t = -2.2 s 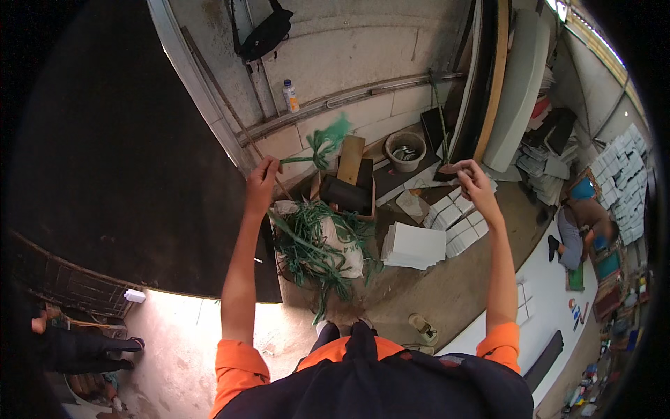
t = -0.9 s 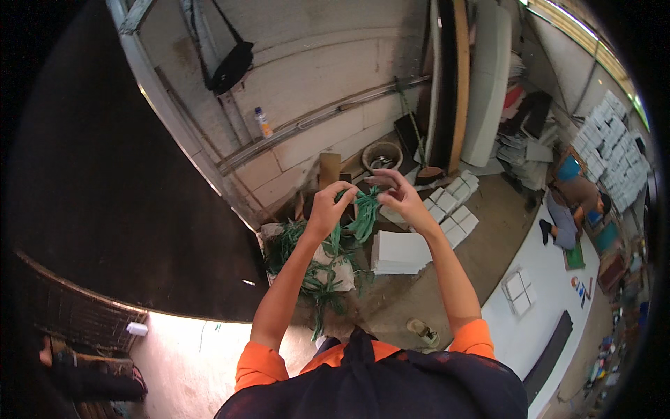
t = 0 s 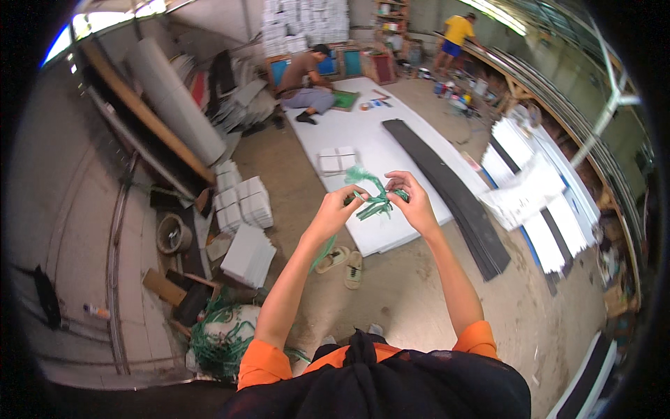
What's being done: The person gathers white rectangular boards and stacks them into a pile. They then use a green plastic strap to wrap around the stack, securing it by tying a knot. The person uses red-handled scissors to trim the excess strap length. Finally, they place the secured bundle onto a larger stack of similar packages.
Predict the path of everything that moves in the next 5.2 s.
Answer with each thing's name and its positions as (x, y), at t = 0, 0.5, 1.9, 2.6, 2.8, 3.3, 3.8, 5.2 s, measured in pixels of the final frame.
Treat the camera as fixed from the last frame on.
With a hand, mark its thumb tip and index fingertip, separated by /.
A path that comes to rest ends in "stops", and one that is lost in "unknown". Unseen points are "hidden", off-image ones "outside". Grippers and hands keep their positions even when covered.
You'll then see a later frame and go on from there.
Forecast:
green plastic strap: (375, 202) (522, 235) (595, 223) (577, 198) (571, 194) (562, 195) (562, 180) (571, 180)
red-handled cutter: hidden hidden (562, 187) (562, 187) (562, 187) (562, 187) (562, 187) (577, 186)
left hand: (365, 197)/(361, 198) (519, 244)/(519, 236) (588, 215)/(584, 216) (578, 193)/(578, 196) (571, 190)/(571, 193) (562, 187)/(559, 188) (558, 180)/(557, 181) (571, 182)/(570, 182)
right hand: (389, 197)/(389, 177) (531, 244)/(530, 233) (601, 232)/(600, 231) (585, 205)/(585, 203) (580, 203)/(579, 198) (564, 197)/(563, 194) (566, 180)/(563, 176) (576, 184)/(573, 183)

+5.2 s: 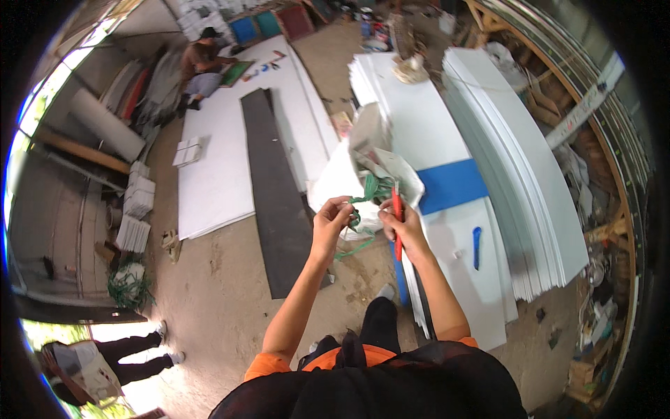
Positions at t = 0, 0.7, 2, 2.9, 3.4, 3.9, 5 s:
green plastic strap: (363, 197) (135, 343) (87, 284) (74, 243) (71, 226) (78, 222) (81, 253)
red-handled cutter: (398, 218) (132, 329) (84, 257) (75, 228) (72, 222) (86, 214) (83, 245)
left hand: (349, 207)/(352, 203) (135, 348)/(139, 345) (85, 286)/(87, 287) (74, 247)/(76, 248) (71, 225)/(72, 224) (74, 227)/(76, 226) (80, 257)/(80, 259)
right hand: (382, 214)/(384, 206) (127, 335)/(122, 321) (85, 261)/(84, 258) (76, 233)/(76, 230) (71, 223)/(72, 219) (83, 211)/(85, 208) (81, 241)/(82, 241)

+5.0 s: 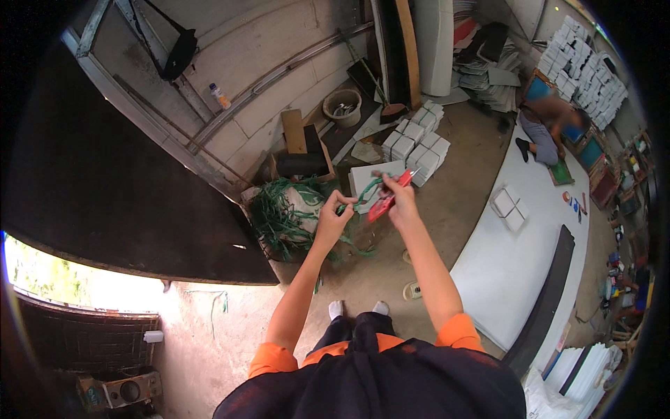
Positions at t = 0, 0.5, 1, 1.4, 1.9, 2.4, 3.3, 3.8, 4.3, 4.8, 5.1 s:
green plastic strap: (362, 196) (354, 176) (329, 200) (317, 247) (338, 265) (350, 237) (355, 234) (356, 237) (358, 236) (358, 235) (358, 241)
red-handled cutter: (389, 196) (363, 195) (404, 207) (392, 253) (369, 256) (363, 248) (367, 253) stops
left hand: (350, 202)/(344, 204) (353, 184)/(349, 179) (317, 201)/(318, 204) (316, 258)/(321, 261) (338, 268)/(341, 272) (349, 241)/(347, 242) (353, 238)/(356, 236) (354, 240)/(355, 234) (356, 237)/(355, 236) (357, 236)/(357, 235) (358, 239)/(359, 241)
right hand: (387, 175)/(390, 178) (359, 176)/(371, 180) (400, 194)/(406, 197) (389, 254)/(393, 245) (371, 262)/(372, 253) (367, 249)/(366, 242) (362, 237)/(365, 236) (359, 244)/(362, 244) (363, 237)/(365, 232) (364, 236)/(366, 230) (362, 241)/(363, 238)

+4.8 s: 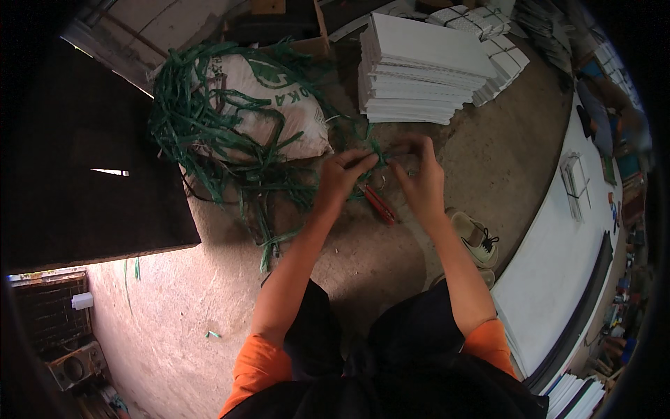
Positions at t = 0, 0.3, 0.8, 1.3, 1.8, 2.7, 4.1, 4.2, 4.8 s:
green plastic strap: (377, 155) (377, 172) (380, 160) (380, 161) (382, 163) (386, 154) (413, 170) (416, 167) (455, 118)
left hand: (373, 157)/(373, 156) (379, 166)/(380, 172) (376, 163)/(369, 158) (373, 161)/(376, 159) (375, 162)/(373, 158) (371, 154)/(368, 154) (391, 171)/(386, 172) (389, 171)/(386, 171) (439, 147)/(435, 139)
right hand: (395, 161)/(404, 142) (390, 171)/(400, 162) (388, 159)/(405, 143) (388, 160)/(406, 145) (391, 158)/(408, 143) (407, 152)/(418, 138) (448, 170)/(445, 172) (456, 164)/(453, 167) (468, 128)/(471, 118)

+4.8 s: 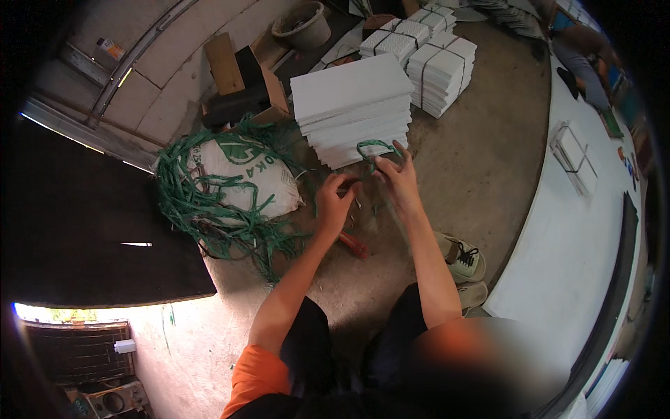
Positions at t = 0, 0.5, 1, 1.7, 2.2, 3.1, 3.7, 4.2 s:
green plastic strap: (368, 152) (385, 129) (431, 144) (413, 169) (396, 203) (388, 201) (387, 207) (390, 208)
left hand: (357, 185)/(355, 179) (389, 160)/(380, 154) (413, 150)/(413, 150) (387, 164)/(385, 164) (359, 182)/(360, 174) (386, 212)/(384, 212) (381, 208)/(382, 210) (353, 184)/(353, 181)
right hand: (378, 159)/(395, 142) (389, 142)/(416, 121) (430, 153)/(451, 145) (457, 165)/(460, 158) (453, 200)/(464, 191) (399, 217)/(406, 200) (402, 207)/(394, 207) (452, 200)/(450, 205)

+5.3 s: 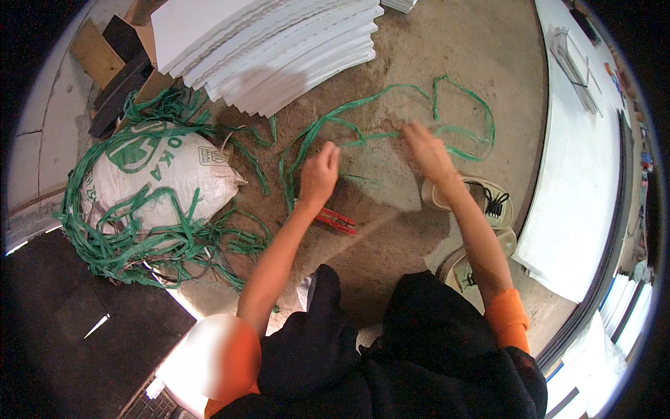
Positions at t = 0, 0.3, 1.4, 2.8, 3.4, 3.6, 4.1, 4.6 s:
green plastic strap: (368, 134) (384, 132) (399, 120) (448, 78) (448, 78) (448, 78) (448, 78) (401, 95)
beige shoe with black laces: (473, 199) (473, 199) (473, 199) (479, 221) (505, 310) (511, 314) (514, 310) hidden
beige shoe with black laces: (471, 268) (471, 268) (471, 268) (488, 280) (492, 340) (497, 345) (507, 348) hidden
left hand: (339, 151)/(334, 152) (278, 142)/(278, 147) (354, 123)/(349, 123) (481, 222)/(479, 200) (494, 314)/(500, 292) (497, 296)/(503, 279) (433, 171)/(433, 150) (373, 117)/(366, 103)
right hand: (410, 143)/(405, 130) (501, 135)/(500, 131) (461, 131)/(458, 124) (480, 264)/(496, 254) (496, 327)/(503, 325) (504, 326)/(514, 326) (483, 192)/(481, 185) (434, 114)/(430, 99)

